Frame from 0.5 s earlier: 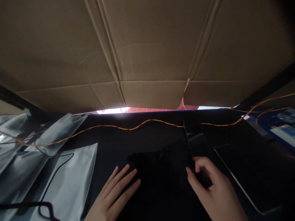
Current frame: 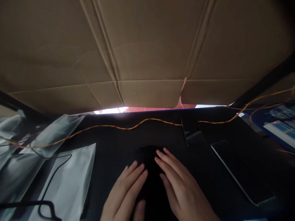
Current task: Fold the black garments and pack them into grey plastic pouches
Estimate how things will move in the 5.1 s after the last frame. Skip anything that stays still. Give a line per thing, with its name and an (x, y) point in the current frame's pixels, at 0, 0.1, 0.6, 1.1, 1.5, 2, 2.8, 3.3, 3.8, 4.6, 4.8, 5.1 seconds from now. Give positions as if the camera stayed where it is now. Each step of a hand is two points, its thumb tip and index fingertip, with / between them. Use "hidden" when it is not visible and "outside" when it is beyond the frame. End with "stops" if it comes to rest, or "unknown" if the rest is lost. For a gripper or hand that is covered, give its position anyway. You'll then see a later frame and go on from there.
black garment: (151, 178) (153, 176) (153, 176) (154, 177) (156, 188) (154, 182) (150, 192) (142, 197) (141, 190) (143, 192) hidden hidden
grey translucent plastic pouch: (67, 183) (67, 183) (67, 183) (88, 184) (113, 180) (123, 175) (123, 187) (121, 176) (122, 190) (129, 186) (134, 183) (135, 184)
left hand: (136, 192)/(145, 172) (151, 179)/(150, 155) (148, 176)/(149, 154) (109, 184)/(113, 164) (130, 180)/(137, 175) (136, 176)/(139, 161) (139, 204)/(146, 170) (134, 197)/(136, 165) (131, 188)/(138, 164) (139, 220)/(139, 168) outside/(144, 166) outside/(138, 162)
right hand: (166, 177)/(153, 162) (161, 177)/(154, 158) (161, 179)/(154, 159) (145, 206)/(142, 178) (169, 204)/(156, 192) (155, 191)/(144, 180) outside/(133, 201) outside/(129, 198) (131, 215)/(130, 194) outside/(137, 207) (128, 204)/(123, 193) (131, 212)/(125, 202)

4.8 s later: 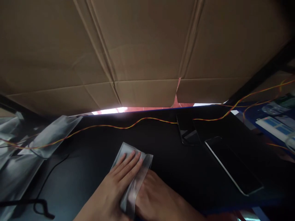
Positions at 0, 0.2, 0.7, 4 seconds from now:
grey translucent plastic pouch: (129, 178) (130, 179) (130, 178) (68, 173)
left hand: outside/(139, 163) (132, 218)/(134, 159) (138, 198)/(138, 158) (126, 179)/(131, 163)
right hand: (124, 199)/(120, 189) (126, 206)/(121, 196) (137, 188)/(132, 172) (163, 170)/(155, 156)

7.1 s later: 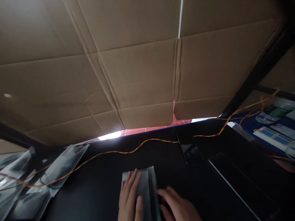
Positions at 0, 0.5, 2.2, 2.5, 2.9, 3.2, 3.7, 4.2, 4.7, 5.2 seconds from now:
black garment: hidden (147, 199) (157, 200) (151, 202) (151, 204) (151, 203) (150, 202) (152, 203) stops
grey translucent plastic pouch: (140, 198) (127, 199) (67, 214) stops
left hand: (137, 194)/(139, 175) (130, 198)/(133, 178) unknown

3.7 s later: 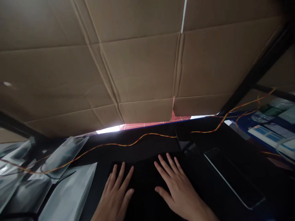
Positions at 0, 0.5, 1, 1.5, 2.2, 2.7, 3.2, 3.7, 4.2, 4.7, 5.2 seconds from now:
black garment: (147, 189) (149, 190) (148, 189) (150, 190) (150, 193) (152, 193) (153, 192) (148, 190) (152, 189) (151, 189) (146, 189)
left hand: (126, 189)/(131, 170) (127, 185)/(131, 167) (112, 167)/(119, 162) (117, 220)/(124, 194) (126, 200)/(136, 179) (138, 208)/(139, 179) (121, 203)/(125, 180) (130, 212)/(136, 187) (129, 217)/(136, 191) outside/(138, 199) (134, 201)/(138, 185)
right hand: (157, 186)/(153, 162) (170, 184)/(161, 167) (178, 154)/(174, 156) (178, 207)/(170, 193) (171, 183)/(164, 179) (174, 185)/(166, 173) (192, 167)/(197, 172) (169, 180)/(158, 174) (174, 170)/(176, 167) (168, 170)/(167, 167) (158, 178)/(149, 173)

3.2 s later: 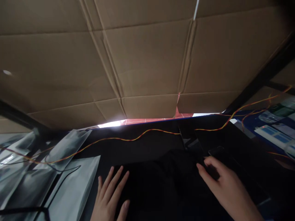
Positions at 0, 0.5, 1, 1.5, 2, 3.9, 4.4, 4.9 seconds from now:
black garment: (157, 187) (152, 185) (155, 184) (155, 184) (149, 183) (155, 184) (155, 182) (157, 186)
grey translucent plastic pouch: (74, 188) (74, 188) (74, 188) (74, 188) (74, 188) (134, 177) (134, 180) (134, 183)
left hand: (124, 196)/(128, 174) (133, 204)/(140, 181) (133, 209)/(139, 185) (137, 218)/(141, 193) (138, 194)/(142, 179) (132, 190)/(135, 193) unknown
right hand: (197, 165)/(202, 169) (174, 177)/(163, 170) (178, 166)/(180, 164) (173, 166)/(172, 164) (162, 174)/(153, 168) (143, 195)/(138, 189) (156, 220)/(148, 190) unknown

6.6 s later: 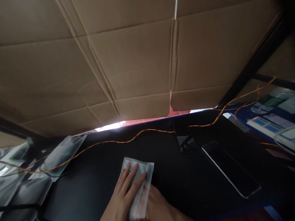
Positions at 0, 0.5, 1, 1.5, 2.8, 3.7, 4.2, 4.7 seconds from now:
grey translucent plastic pouch: (136, 189) (136, 187) (133, 188) (135, 186) (142, 181) (137, 188) (109, 187) (79, 187)
left hand: outside/(144, 175) (152, 220)/(147, 174) (143, 214)/(140, 172) (145, 211)/(141, 169) unknown
right hand: (123, 212)/(120, 195) (141, 213)/(133, 196) (148, 201)/(140, 184) (156, 193)/(147, 168) (151, 213)/(152, 216) (170, 180)/(166, 187) (171, 181)/(163, 181) (166, 182)/(159, 171)

